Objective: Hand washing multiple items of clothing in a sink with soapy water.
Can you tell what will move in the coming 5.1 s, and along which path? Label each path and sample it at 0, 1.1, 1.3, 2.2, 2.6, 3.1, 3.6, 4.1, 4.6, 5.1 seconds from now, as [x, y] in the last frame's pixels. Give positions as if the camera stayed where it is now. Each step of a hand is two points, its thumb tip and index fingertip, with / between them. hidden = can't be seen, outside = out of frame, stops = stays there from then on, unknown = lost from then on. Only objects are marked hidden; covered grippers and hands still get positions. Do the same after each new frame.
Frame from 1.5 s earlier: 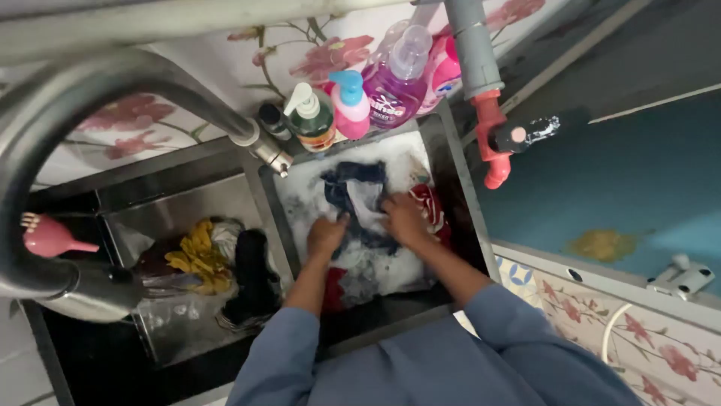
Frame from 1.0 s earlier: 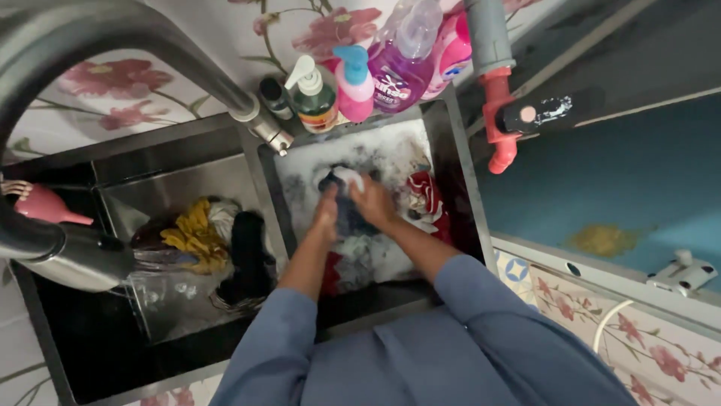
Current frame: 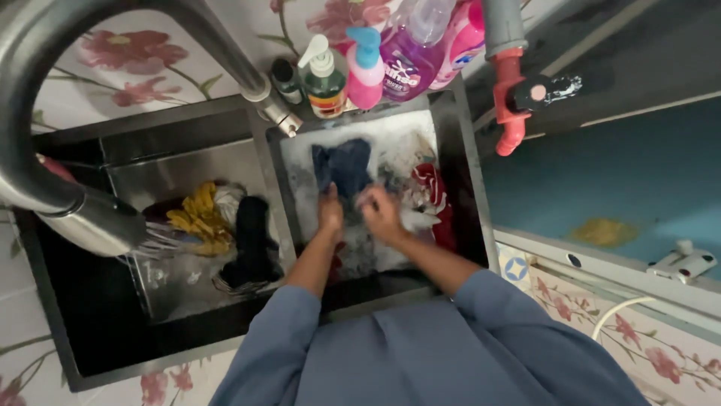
navy blue garment: [342, 171] [352, 181] [362, 193] [357, 199] [363, 207] [372, 189] [366, 178] [359, 196] [362, 179] [375, 219]
left hand: [332, 184]/[338, 198] [349, 191]/[357, 195] [350, 186]/[360, 186] [331, 171]/[337, 176] [349, 185]/[358, 187] [369, 212]/[360, 176] [344, 166]/[339, 157] [434, 239]/[433, 223] [378, 199]/[371, 184] [363, 207]/[384, 185]
right hand: [362, 203]/[361, 204] [357, 199]/[359, 201] [384, 170]/[377, 178] [374, 179]/[372, 172] [362, 177]/[364, 183] [379, 190]/[376, 174] [393, 169]/[399, 167] [360, 204]/[350, 195] [345, 205]/[340, 197] [354, 256]/[336, 243]

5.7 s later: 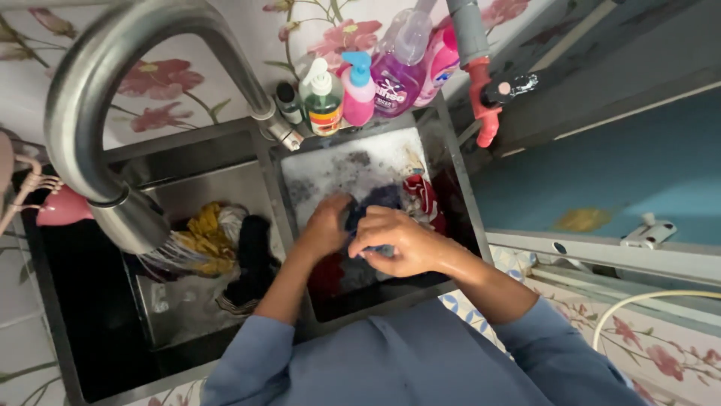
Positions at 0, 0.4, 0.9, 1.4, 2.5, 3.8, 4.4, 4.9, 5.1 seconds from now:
navy blue garment: [374, 212] [374, 226] [354, 203] [374, 201] [383, 201] [377, 217] [367, 186] [369, 196] [383, 192]
left hand: [353, 222]/[351, 197] [331, 199]/[329, 192] [379, 207]/[374, 199] [404, 234]/[401, 228] [392, 234]/[379, 208] [376, 210]/[369, 209] [351, 202]/[353, 201] [365, 231]/[355, 209] [359, 239]/[355, 221]
right hand: [367, 257]/[355, 254] [462, 248]/[441, 242] [378, 222]/[369, 217] [367, 201]/[358, 194] [404, 211]/[388, 202] [371, 211]/[349, 206] [387, 223]/[391, 191] [386, 188]/[383, 156] [415, 171]/[407, 145]

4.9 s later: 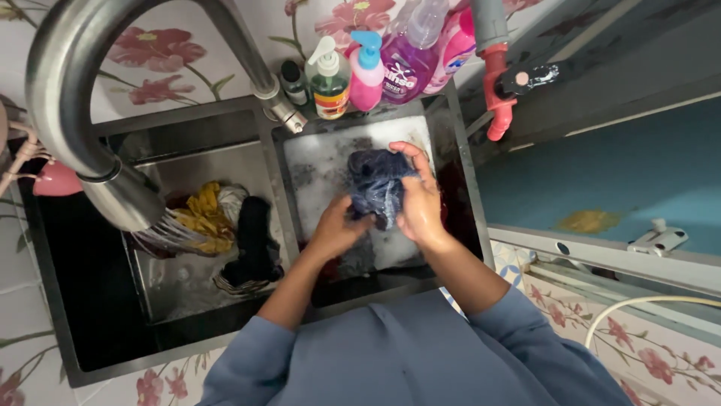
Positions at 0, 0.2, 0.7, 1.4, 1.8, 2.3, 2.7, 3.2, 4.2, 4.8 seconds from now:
navy blue garment: [379, 186] [393, 183] [372, 170] [374, 179] [361, 174] [354, 180] [369, 200] [373, 193] [368, 197] [367, 204]
left hand: [372, 221]/[362, 198] [365, 230]/[362, 210] [345, 177]/[350, 152] [343, 187]/[337, 162] [339, 181]/[357, 179] [342, 191]/[366, 201] [340, 183]/[362, 183] [356, 180]/[365, 183] [341, 177]/[343, 179] [349, 189]/[355, 189]
right hand: [397, 179]/[396, 145] [428, 163]/[421, 136] [399, 167]/[390, 142] [390, 165]/[380, 159] [373, 196]/[367, 187] [364, 206]/[360, 199] [362, 187]/[362, 177] [393, 161]/[388, 168] [341, 202]/[346, 199] [355, 172]/[358, 164]

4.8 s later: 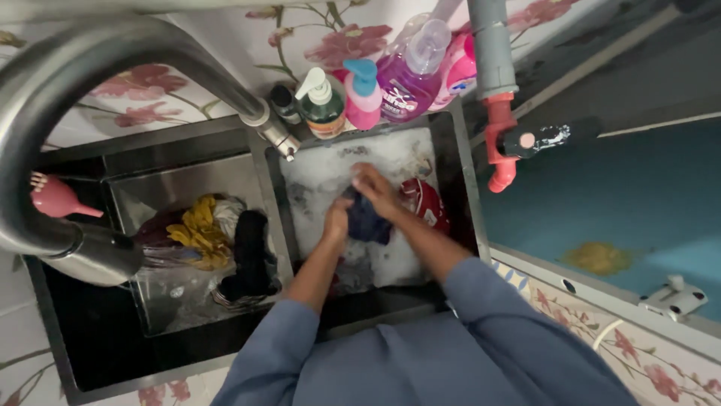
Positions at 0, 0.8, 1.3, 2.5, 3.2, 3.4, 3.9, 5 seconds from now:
navy blue garment: [366, 217] [360, 203] [346, 205] [378, 208] [377, 227] [360, 205] [353, 193] [211, 182]
left hand: [349, 199]/[355, 198] [357, 228]/[358, 216] [333, 197]/[338, 202] [363, 203]/[352, 197] [390, 236]/[370, 204] [373, 218]/[368, 201] [362, 218]/[353, 200] [215, 201]/[209, 190]
right hand: [353, 186]/[356, 178] [390, 181]/[376, 183] [337, 220]/[341, 219] [372, 207]/[357, 174] [391, 251]/[345, 225] [393, 183]/[366, 185] [354, 261]/[344, 239] [346, 225]/[340, 207]

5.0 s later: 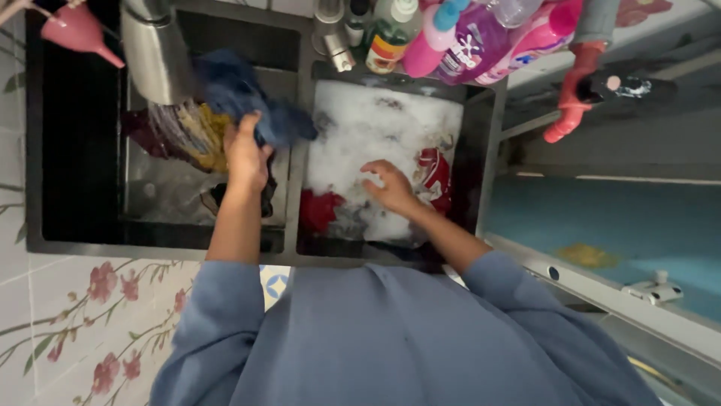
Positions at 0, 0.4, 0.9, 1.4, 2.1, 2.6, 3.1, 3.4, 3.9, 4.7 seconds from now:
cream-colored garment: hidden hidden [388, 173] [361, 151] [405, 157] [385, 149] [399, 149] [424, 169] [414, 151] [388, 144]
left hand: [254, 115]/[246, 106] [294, 136]/[293, 122] [366, 186]/[361, 181] [325, 140]/[334, 146] [408, 184]/[402, 147] [333, 139]/[340, 127] [367, 160]/[363, 147] [403, 189]/[409, 132] [381, 156]/[381, 142] [331, 131]/[331, 121]
right hand: [364, 183]/[363, 165] [380, 156]/[380, 142] [396, 177]/[400, 168] [408, 152]/[406, 147] [431, 156]/[420, 138] [473, 133]/[471, 135] [455, 154]/[450, 146] [479, 159]/[469, 147] [452, 153]/[460, 144] [451, 145]/[445, 133]

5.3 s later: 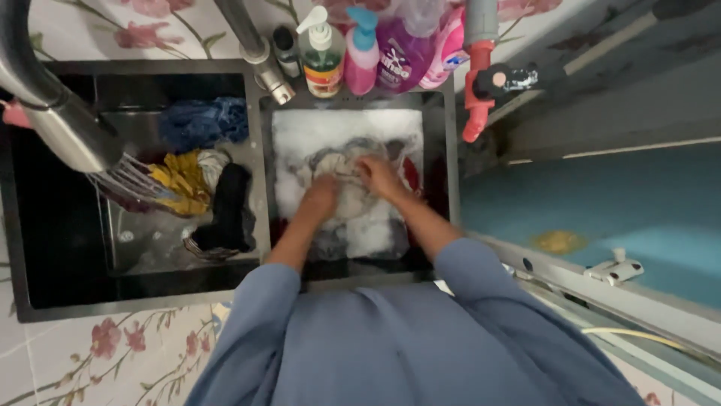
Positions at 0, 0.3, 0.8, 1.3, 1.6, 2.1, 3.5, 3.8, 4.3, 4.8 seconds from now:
cream-colored garment: [350, 186] [350, 192] [346, 186] [325, 182] [330, 187] [317, 191] [342, 170] [332, 187] [355, 179] [350, 189]
left hand: [330, 191]/[334, 177] [337, 172]/[338, 166] [343, 180]/[347, 177] [326, 183]/[327, 171] [319, 178]/[329, 175] [293, 178]/[300, 171] [311, 181]/[320, 172] [336, 183]/[342, 171] [322, 179]/[304, 173] [335, 171]/[326, 157]
right hand: [357, 170]/[359, 168] [359, 174]/[359, 167] [361, 155]/[361, 150] [345, 189]/[347, 180] [354, 187]/[353, 181] [358, 203]/[359, 201] [412, 139]/[412, 130] [350, 182]/[342, 164] [383, 176]/[378, 156] [357, 173]/[348, 146]

